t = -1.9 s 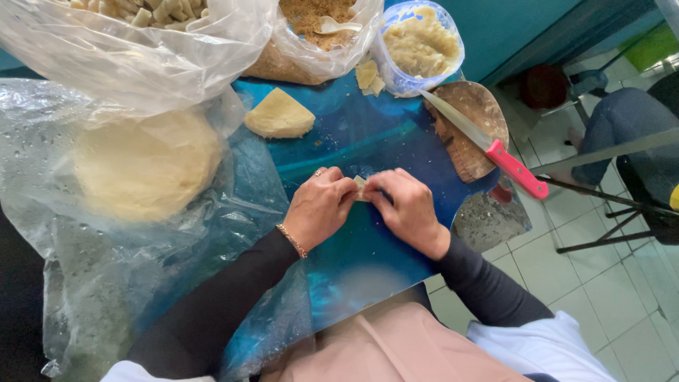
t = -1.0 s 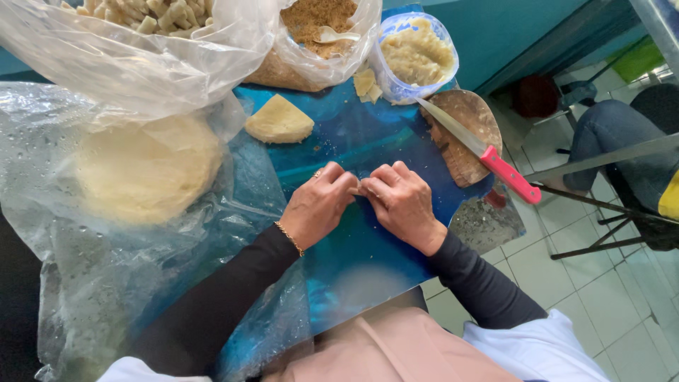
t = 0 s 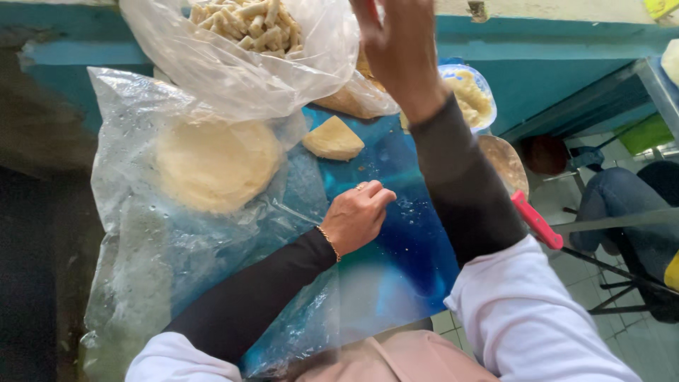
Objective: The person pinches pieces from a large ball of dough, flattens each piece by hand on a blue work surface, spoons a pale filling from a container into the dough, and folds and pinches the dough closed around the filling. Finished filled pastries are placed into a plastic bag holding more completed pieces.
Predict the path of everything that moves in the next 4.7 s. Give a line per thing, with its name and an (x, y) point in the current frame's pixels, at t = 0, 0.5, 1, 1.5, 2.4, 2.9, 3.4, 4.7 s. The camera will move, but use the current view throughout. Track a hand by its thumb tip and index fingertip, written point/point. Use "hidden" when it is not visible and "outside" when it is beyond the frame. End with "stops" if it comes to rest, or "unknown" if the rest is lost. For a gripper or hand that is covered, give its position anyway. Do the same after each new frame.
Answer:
thin triangular dough wrapper: hidden hidden hidden (339, 134) (417, 161) (394, 228) (400, 231) (400, 231)
left hand: (382, 208)/(387, 202) (381, 213)/(387, 205) (377, 198)/(377, 192) (349, 176)/(350, 166) (326, 166)/(330, 142) (373, 244)/(374, 240) stops

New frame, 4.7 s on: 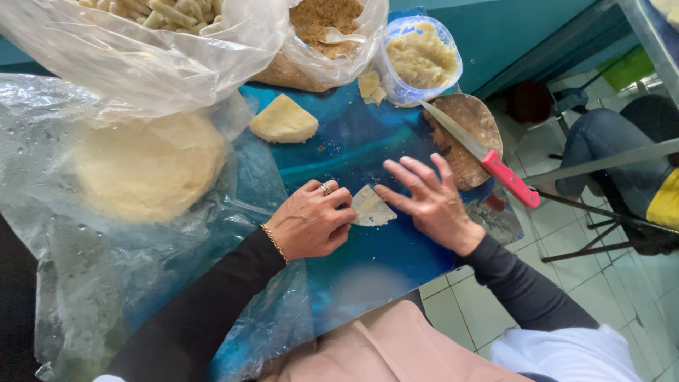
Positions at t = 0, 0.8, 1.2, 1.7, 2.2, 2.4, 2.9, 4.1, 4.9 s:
white plastic spoon: (342, 37) (335, 28) (333, 25) (349, 12) (380, 195) (378, 198) (386, 195) (323, 41) (323, 41)
left hand: (344, 229)/(345, 222) (349, 225)/(345, 223) (345, 221)/(344, 216) (346, 206)/(350, 199) (347, 218)/(365, 193) (344, 226)/(366, 203) (349, 234)/(373, 209) (340, 212)/(330, 203) (355, 226)/(357, 212)
right hand: (409, 194)/(379, 186) (323, 36)/(325, 33) (344, 20)/(348, 20) (362, 7)/(366, 10) (394, 189)/(395, 186) (388, 196)/(390, 191) (399, 189)/(401, 184) (394, 193)/(402, 188) (370, 229)/(377, 209)

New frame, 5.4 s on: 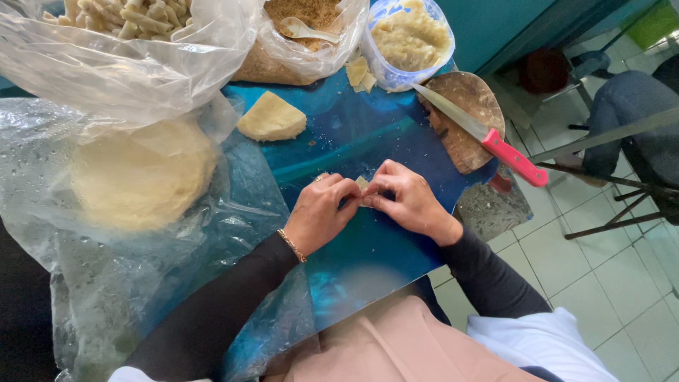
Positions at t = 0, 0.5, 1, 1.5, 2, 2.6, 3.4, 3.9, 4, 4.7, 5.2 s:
thin triangular dough wrapper: (362, 190) (364, 189) (364, 186) (368, 182) (369, 178) hidden hidden hidden hidden hidden hidden
thin triangular dough wrapper: hidden hidden hidden hidden hidden hidden (277, 93) (367, 117) (363, 166) (367, 190) (367, 190)
left hand: (356, 201)/(353, 197) (355, 192)/(353, 187) (355, 189)/(353, 189) (356, 189)/(355, 189) (356, 178)/(359, 172) (347, 168)/(355, 161) (323, 143)/(321, 125) (302, 138)/(299, 121) (316, 150)/(319, 137) (345, 206)/(343, 202) (349, 205)/(346, 202)
right hand: (366, 201)/(369, 194) (368, 201)/(369, 193) (370, 200)/(371, 189) (372, 191)/(376, 182) (373, 188)/(371, 173) outside (294, 87)/(296, 90) (382, 127)/(377, 123) (383, 182)/(371, 174) (410, 92)/(415, 62) (410, 86)/(413, 69)

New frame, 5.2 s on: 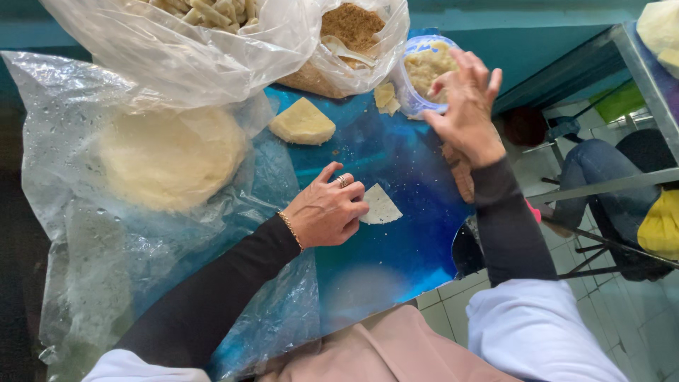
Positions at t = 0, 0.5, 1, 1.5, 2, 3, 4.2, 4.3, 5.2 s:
white plastic spoon: (345, 50) (345, 50) (345, 50) (345, 50) (333, 41) (355, 33) (381, 203) (385, 205) (405, 136)
left hand: (354, 219)/(352, 216) (351, 221)/(349, 217) (351, 220)/(350, 217) (355, 221)/(351, 217) (357, 218)/(353, 216) (352, 222)/(346, 218) (345, 214)/(348, 208) (348, 215)/(356, 205) (365, 220)/(369, 215)
right hand: (422, 120)/(427, 104) (400, 196)/(378, 179) (410, 186)/(394, 177) (343, 51)/(349, 42) (342, 31)/(338, 29) (372, 21)/(363, 24) (400, 220)/(390, 205) (404, 221)/(396, 207) (427, 142)/(420, 132)

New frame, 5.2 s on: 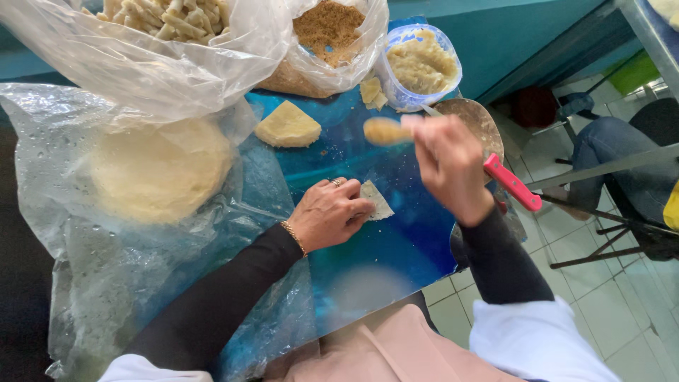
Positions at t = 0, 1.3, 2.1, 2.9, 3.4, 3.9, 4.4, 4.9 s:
white plastic spoon: (390, 131) (320, 48) stops
thin triangular dough wrapper: (373, 202) (366, 202) (369, 193) (367, 189) (369, 188) (371, 187) (367, 194) (360, 178)
left hand: (363, 217)/(367, 212) (346, 202)/(338, 199) (357, 213)/(358, 206) (357, 206)/(354, 202) (361, 200)/(358, 196) (361, 195)/(360, 190) (366, 205)/(359, 194) (342, 158)/(348, 153)
right hand: (417, 134)/(409, 124) (384, 209)/(389, 202) (366, 218)/(366, 207) (367, 199)/(372, 196) (370, 193)/(376, 190) (379, 194)/(375, 185) (375, 201)/(374, 192) (368, 203)/(367, 173)

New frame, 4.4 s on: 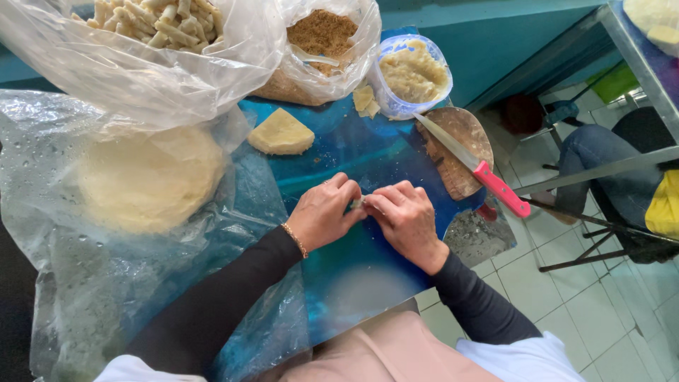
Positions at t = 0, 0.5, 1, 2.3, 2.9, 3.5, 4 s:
thin triangular dough wrapper: (360, 202) (354, 186) hidden hidden hidden hidden hidden
left hand: (358, 212)/(351, 201) (335, 166)/(341, 161) (339, 169)/(343, 165) (339, 181)/(337, 177) (343, 212)/(342, 208) (338, 207)/(339, 202) (322, 201)/(319, 198)
right hand: (367, 208)/(367, 200) (360, 210)/(359, 180) outside (370, 219)/(358, 205) (398, 117)/(402, 99) (378, 184)/(369, 167) (367, 190)/(342, 183)

